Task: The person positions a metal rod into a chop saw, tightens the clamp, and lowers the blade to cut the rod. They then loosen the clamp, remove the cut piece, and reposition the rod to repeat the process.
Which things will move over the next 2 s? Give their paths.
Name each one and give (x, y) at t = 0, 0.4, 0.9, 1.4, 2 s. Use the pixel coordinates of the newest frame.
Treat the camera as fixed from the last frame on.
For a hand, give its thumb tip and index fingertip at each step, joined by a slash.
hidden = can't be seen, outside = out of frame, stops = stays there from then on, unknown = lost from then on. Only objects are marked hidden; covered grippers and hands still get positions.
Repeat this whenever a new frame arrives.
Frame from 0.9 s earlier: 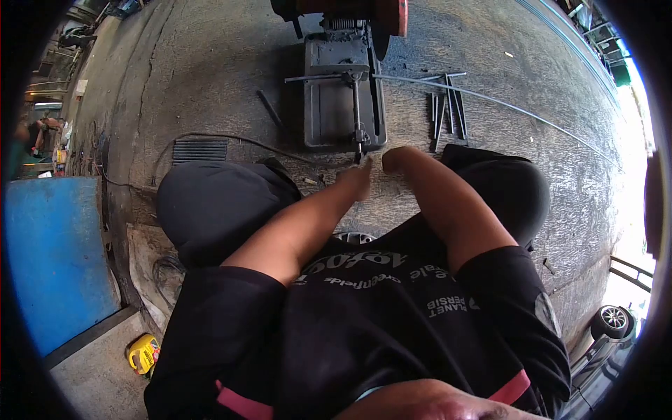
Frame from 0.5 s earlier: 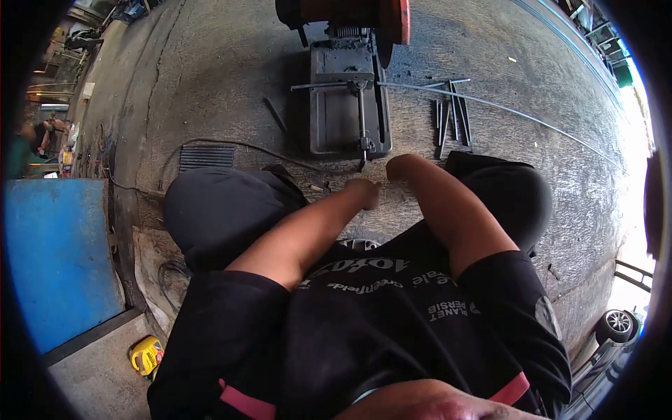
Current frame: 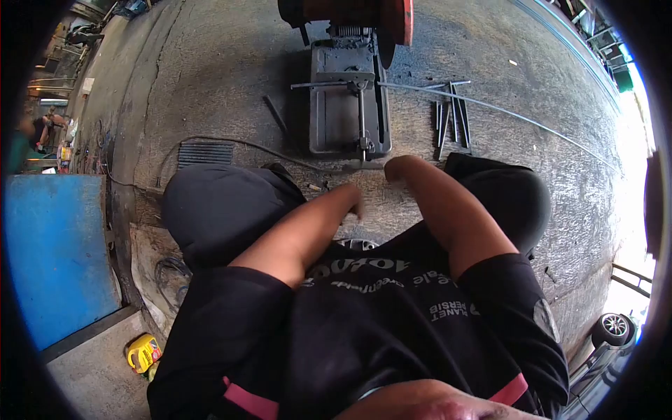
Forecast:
short cut metal rod piece: (333, 84) (333, 84) (333, 84) (328, 87) (261, 75)
small dark tape measure: hidden hidden (324, 122) (334, 125) (306, 71)
left hand: (353, 214)/(349, 205) (325, 141)/(323, 148) (309, 84)/(306, 95) (295, 84)/(299, 91) (235, 65)/(243, 67)
right hand: (391, 180)/(393, 178) (360, 161)/(363, 161) (319, 118)/(316, 120) (326, 123)/(325, 124) (302, 79)/(307, 69)

